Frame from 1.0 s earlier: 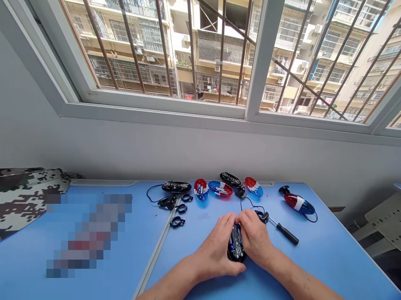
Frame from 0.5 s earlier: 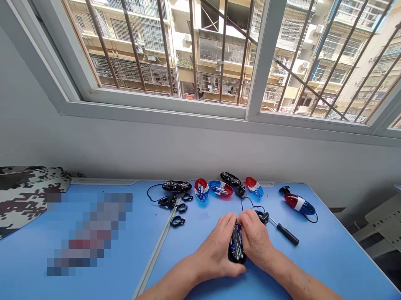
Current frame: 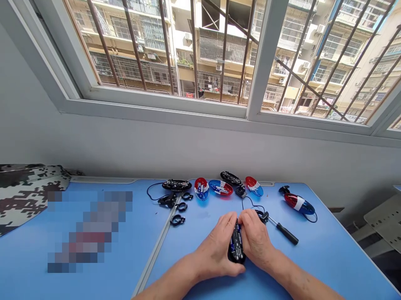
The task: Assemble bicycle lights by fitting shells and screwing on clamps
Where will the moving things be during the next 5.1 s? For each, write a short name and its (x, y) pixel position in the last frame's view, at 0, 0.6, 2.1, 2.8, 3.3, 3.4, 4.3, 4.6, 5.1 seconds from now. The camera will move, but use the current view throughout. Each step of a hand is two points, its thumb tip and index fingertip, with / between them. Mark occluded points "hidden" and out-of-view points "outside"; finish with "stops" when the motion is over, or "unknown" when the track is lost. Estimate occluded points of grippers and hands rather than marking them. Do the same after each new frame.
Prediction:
small blue battery: hidden hidden (237, 236) (237, 236) (237, 233) (237, 233) (238, 233) (236, 228) (237, 227)
left hand: (241, 270)/(245, 227) (240, 270)/(246, 225) (239, 269)/(245, 223) (236, 264)/(241, 220) (237, 264)/(241, 226) (237, 265)/(242, 227) (239, 267)/(244, 223) (237, 265)/(242, 221) (233, 261)/(240, 212)
right hand: (246, 225)/(239, 229) (247, 227)/(240, 230) (249, 225)/(239, 227) (246, 229)/(234, 222) (243, 222)/(237, 226) (243, 223)/(237, 227) (246, 223)/(239, 227) (241, 227)/(238, 225) (239, 230)/(239, 235)

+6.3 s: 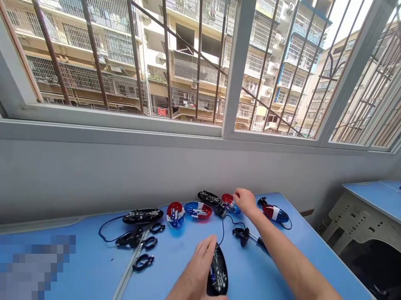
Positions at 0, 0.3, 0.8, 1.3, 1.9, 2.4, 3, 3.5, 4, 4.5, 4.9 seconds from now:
left hand: (215, 299)/(218, 236) (215, 298)/(216, 235) (215, 298)/(216, 236) (216, 298)/(216, 236) (217, 299)/(216, 236) (215, 298)/(217, 236) (219, 297)/(218, 232) outside/(222, 233) outside/(221, 237) (205, 294)/(219, 235) (201, 286)/(216, 233)
right hand: (232, 194)/(234, 192) (232, 199)/(234, 197) (232, 207)/(231, 204) (233, 208)/(228, 203) (234, 211)/(226, 198) (234, 207)/(228, 205) (233, 205)/(231, 197) (225, 246)/(214, 230) (230, 247)/(220, 241) (230, 262)/(219, 239) (228, 271)/(218, 248)

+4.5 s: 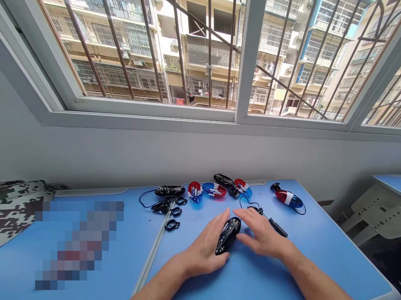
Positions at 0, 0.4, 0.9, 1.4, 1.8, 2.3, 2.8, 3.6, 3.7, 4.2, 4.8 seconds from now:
left hand: (219, 254)/(231, 211) (217, 248)/(228, 209) (221, 241)/(230, 219) (219, 244)/(225, 209) (227, 252)/(222, 205) (230, 258)/(225, 207) (229, 256)/(226, 208) (233, 268)/(229, 207) (234, 272)/(229, 207) (232, 265)/(231, 211) (234, 264)/(237, 218)
right hand: (240, 234)/(231, 214) (239, 240)/(230, 221) (240, 244)/(233, 220) (232, 247)/(235, 232) (235, 245)/(230, 232) (234, 248)/(232, 241) (234, 245)/(231, 237) (237, 231)/(227, 225) (236, 231)/(227, 225) (239, 227)/(228, 225) (241, 223)/(229, 225)

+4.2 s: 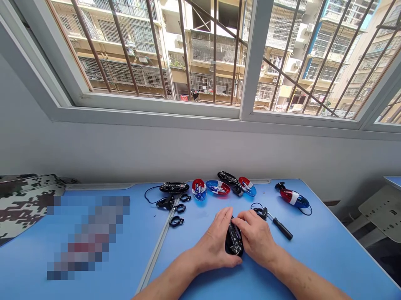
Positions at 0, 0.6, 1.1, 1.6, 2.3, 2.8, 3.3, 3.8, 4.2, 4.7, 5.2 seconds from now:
small blue battery: hidden hidden hidden hidden hidden hidden hidden hidden (236, 227) (238, 221) (245, 214)
left hand: (236, 263)/(235, 209) (237, 263)/(241, 217) (237, 261)/(243, 218) (237, 261)/(244, 217) (236, 260)/(237, 208) (239, 261)/(243, 215) (239, 268)/(243, 218) (240, 271)/(244, 223) (240, 269)/(241, 216) (235, 258)/(233, 207) (233, 255)/(229, 207)
right hand: (243, 226)/(231, 223) (245, 222)/(232, 223) (244, 221)/(234, 224) (244, 221)/(235, 225) (243, 224)/(230, 221) (240, 223)/(231, 224) (239, 224)/(232, 225) (240, 222)/(234, 227) (241, 222)/(234, 222) (240, 228)/(236, 215) (245, 218)/(244, 214)

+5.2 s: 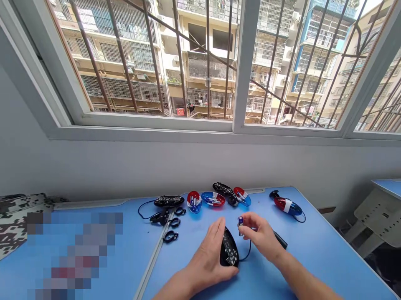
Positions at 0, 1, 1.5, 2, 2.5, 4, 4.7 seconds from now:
black bicycle light base with wired switch: (229, 248) (230, 251) (231, 250) (231, 250) (231, 249) (221, 246) (218, 232)
black-handled screwdriver: (280, 240) (280, 240) hidden hidden hidden (258, 263) (266, 270)
small blue battery: (240, 225) (258, 203) hidden hidden hidden hidden hidden
left hand: (229, 270)/(225, 219) (232, 278)/(226, 222) (231, 273)/(229, 221) (232, 271)/(231, 220) (230, 270)/(230, 221) (215, 259)/(228, 236) (219, 244)/(221, 231)
right hand: (240, 229)/(239, 225) (256, 201)/(255, 199) unknown

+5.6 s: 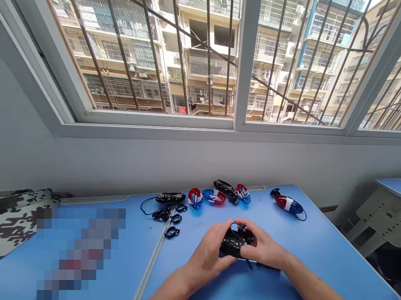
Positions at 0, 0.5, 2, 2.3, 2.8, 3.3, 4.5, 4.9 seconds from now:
black bicycle light base with wired switch: (234, 242) (236, 244) (252, 222) (266, 187) (255, 188) stops
left hand: (229, 253)/(235, 221) (232, 255)/(241, 230) (234, 240)/(240, 213) (234, 247)/(241, 231) (232, 254)/(241, 242) stops
right hand: (239, 253)/(233, 223) (240, 254)/(233, 225) (257, 236)/(251, 219) (265, 194)/(266, 186) (255, 194)/(259, 190) (255, 195)/(258, 187) (272, 201)/(265, 185) (269, 202)/(261, 184)

